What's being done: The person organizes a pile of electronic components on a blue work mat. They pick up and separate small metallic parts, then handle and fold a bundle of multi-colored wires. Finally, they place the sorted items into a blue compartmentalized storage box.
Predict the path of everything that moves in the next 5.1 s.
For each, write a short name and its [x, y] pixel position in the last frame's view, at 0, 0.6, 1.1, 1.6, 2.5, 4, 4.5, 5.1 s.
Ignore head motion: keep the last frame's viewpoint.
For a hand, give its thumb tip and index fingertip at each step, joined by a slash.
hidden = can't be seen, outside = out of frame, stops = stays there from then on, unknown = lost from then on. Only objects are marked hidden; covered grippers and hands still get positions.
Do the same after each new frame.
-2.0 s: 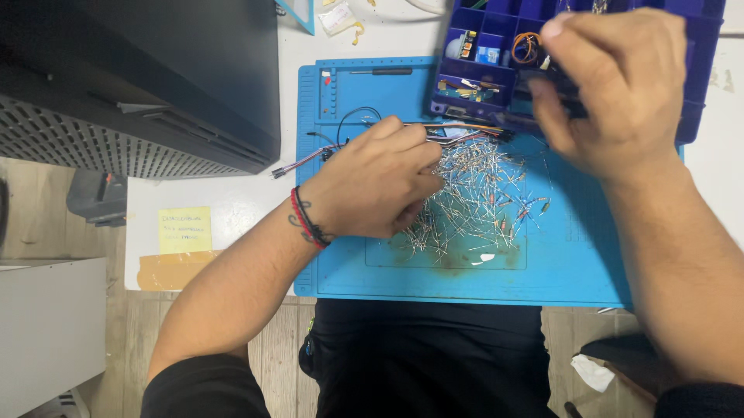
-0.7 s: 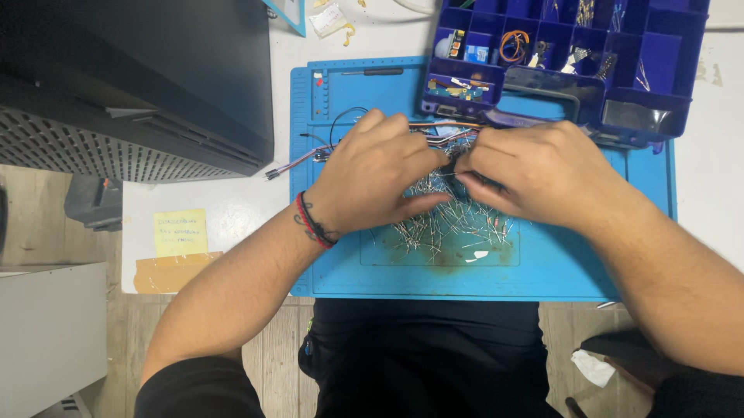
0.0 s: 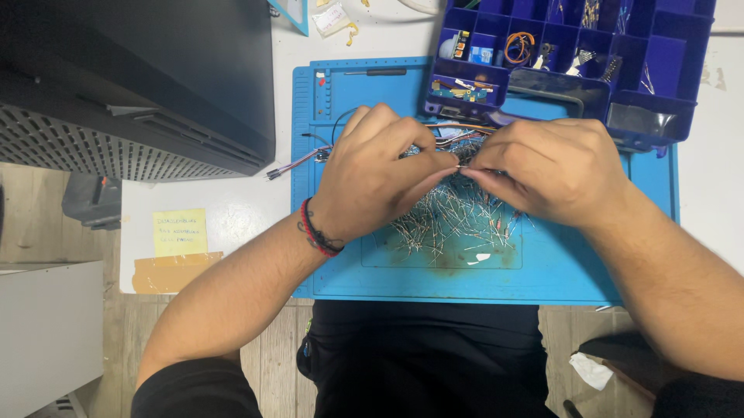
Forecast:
pile of resistors and metal leads: [451, 211] [451, 211] [451, 211] [451, 211] [426, 198] [443, 184] [443, 198] [449, 188]
left hand: [454, 164]/[449, 161] [456, 174]/[452, 169] [456, 159]/[448, 143] [453, 163]/[457, 160] [352, 103]/[376, 90] [359, 92]/[372, 86] [374, 144]/[386, 131] [426, 326]/[374, 246]
right hand: [464, 166]/[483, 162] [464, 178]/[476, 170] [476, 160]/[480, 152] [655, 1]/[669, 15] [427, 227]/[407, 176] [408, 285]/[373, 234] [484, 263]/[545, 182] [425, 287]/[478, 208]

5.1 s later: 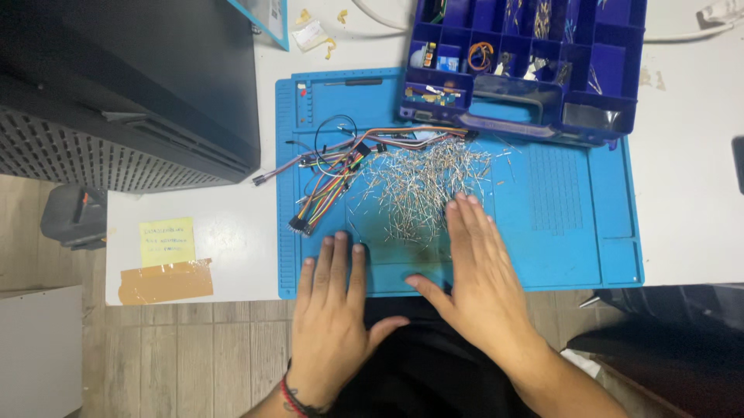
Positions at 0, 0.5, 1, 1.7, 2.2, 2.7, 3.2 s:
left hand: [411, 320]/[358, 245] [440, 300]/[401, 220] [471, 285]/[444, 212] [469, 289]/[448, 227] [456, 280]/[429, 215] [452, 274]/[424, 213] [452, 280]/[442, 222]
right hand: [408, 282]/[452, 205] [476, 252]/[492, 202] [493, 222]/[484, 208] [485, 263]/[488, 243] [463, 234]/[467, 213] [463, 224]/[468, 222] [450, 234]/[461, 222]

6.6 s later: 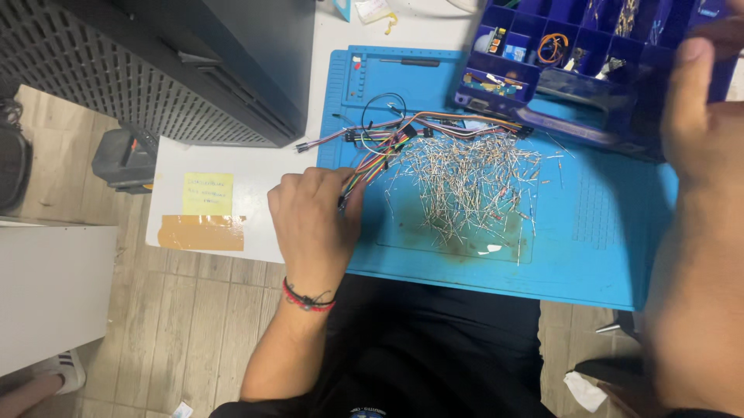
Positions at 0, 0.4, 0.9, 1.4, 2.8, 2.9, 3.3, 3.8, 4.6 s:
rainbow ribbon cable: [439, 115] [439, 115] [422, 115] [427, 121] [487, 101] [494, 111] [546, 61] [511, 107] [543, 102]
bundle of multicolored jumper wires: [370, 170] [361, 172] [394, 143] [372, 165] [383, 161] [383, 160] [381, 155] [379, 147] [379, 147]
left hand: [359, 185]/[351, 178] [366, 193]/[365, 200] [387, 156]/[393, 148] [374, 182]/[377, 171] [409, 171]/[390, 118] [421, 160]/[404, 112] [455, 108]/[472, 82] [501, 135]/[489, 165] [490, 133]/[496, 151]
right hand: [690, 49]/[697, 30] [499, 133]/[490, 125] [442, 130]/[436, 111] [455, 112]/[470, 122] [535, 105]/[570, 106] [532, 113]/[566, 114] [553, 122]/[591, 102] [534, 119]/[602, 22] [559, 109]/[578, 65]

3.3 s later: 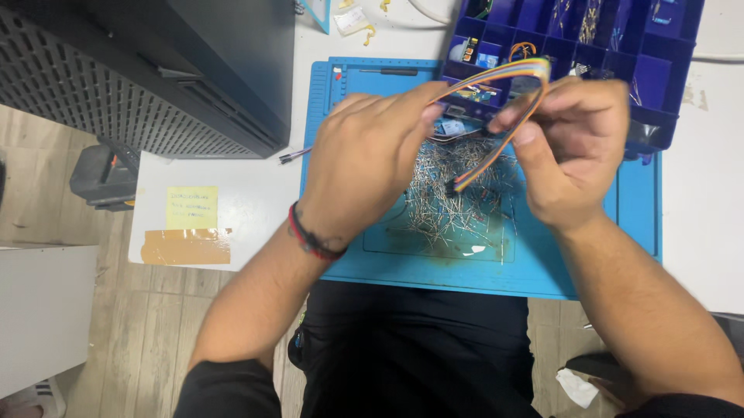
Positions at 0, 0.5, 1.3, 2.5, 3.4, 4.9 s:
rainbow ribbon cable: [517, 69] [489, 107] [520, 100] [497, 104] [457, 135] [488, 123]
left hand: [431, 115]/[446, 89] [477, 139]/[468, 169] [467, 138]/[474, 155] [445, 119]/[461, 112] [470, 156]/[477, 105] [471, 151]/[475, 131]
right hand: [525, 126]/[558, 106] [507, 123]/[564, 31] [529, 113]/[545, 72] [516, 127]/[538, 108] [448, 161]/[481, 113] [499, 130]/[492, 115]

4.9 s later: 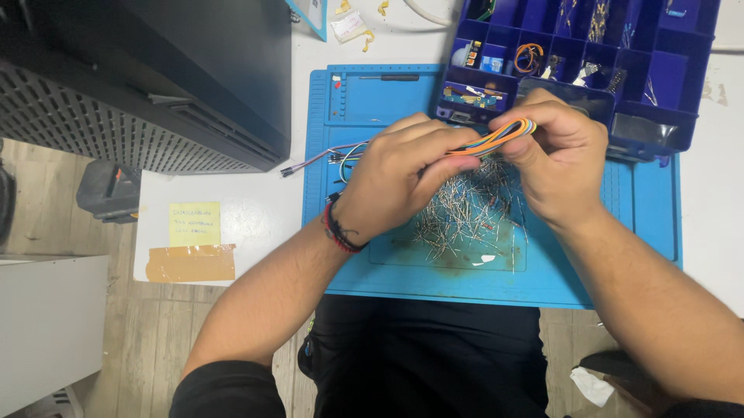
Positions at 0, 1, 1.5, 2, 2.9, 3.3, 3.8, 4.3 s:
rainbow ribbon cable: [494, 138] [562, 25] [551, 21] [541, 18] stops
red, white and purple ribbon cable: [351, 146] [351, 146] [351, 146] [351, 146] [396, 132] [405, 112] [417, 90] [423, 93]
left hand: [477, 166]/[480, 144] [452, 128]/[449, 103] [434, 115]/[433, 101] [419, 104]/[423, 89] [378, 131]/[372, 139] [383, 110]/[376, 111] [393, 86]/[387, 94] [402, 97]/[407, 81]
right hand: [505, 142]/[497, 124] outside/[603, 30] unknown

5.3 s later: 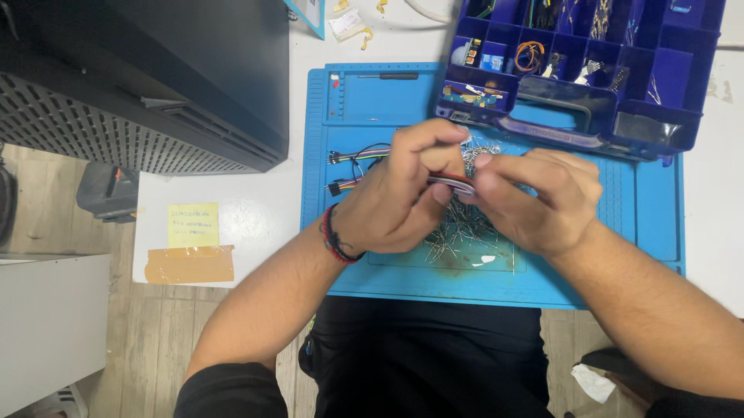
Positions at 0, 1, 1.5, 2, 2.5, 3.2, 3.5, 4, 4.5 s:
red, white and purple ribbon cable: [451, 181] [490, 124] [463, 138] [483, 124] [468, 141] [483, 163] [481, 154] [483, 144] [479, 146]
left hand: [444, 187]/[455, 131] [442, 132]/[461, 109] [461, 148]/[469, 116] [460, 132]/[447, 84] [451, 133]/[457, 123] [483, 187]/[484, 163] [468, 159]/[481, 143] [471, 160]/[479, 127] [463, 154]/[478, 143]
right hand: [464, 182]/[481, 174] [524, 148]/[547, 145] [482, 150]/[493, 122] [519, 136]/[514, 117] [497, 165]/[485, 139] [481, 152]/[484, 146] [479, 160]/[484, 136] [493, 143]/[495, 123] [490, 145]/[494, 120]

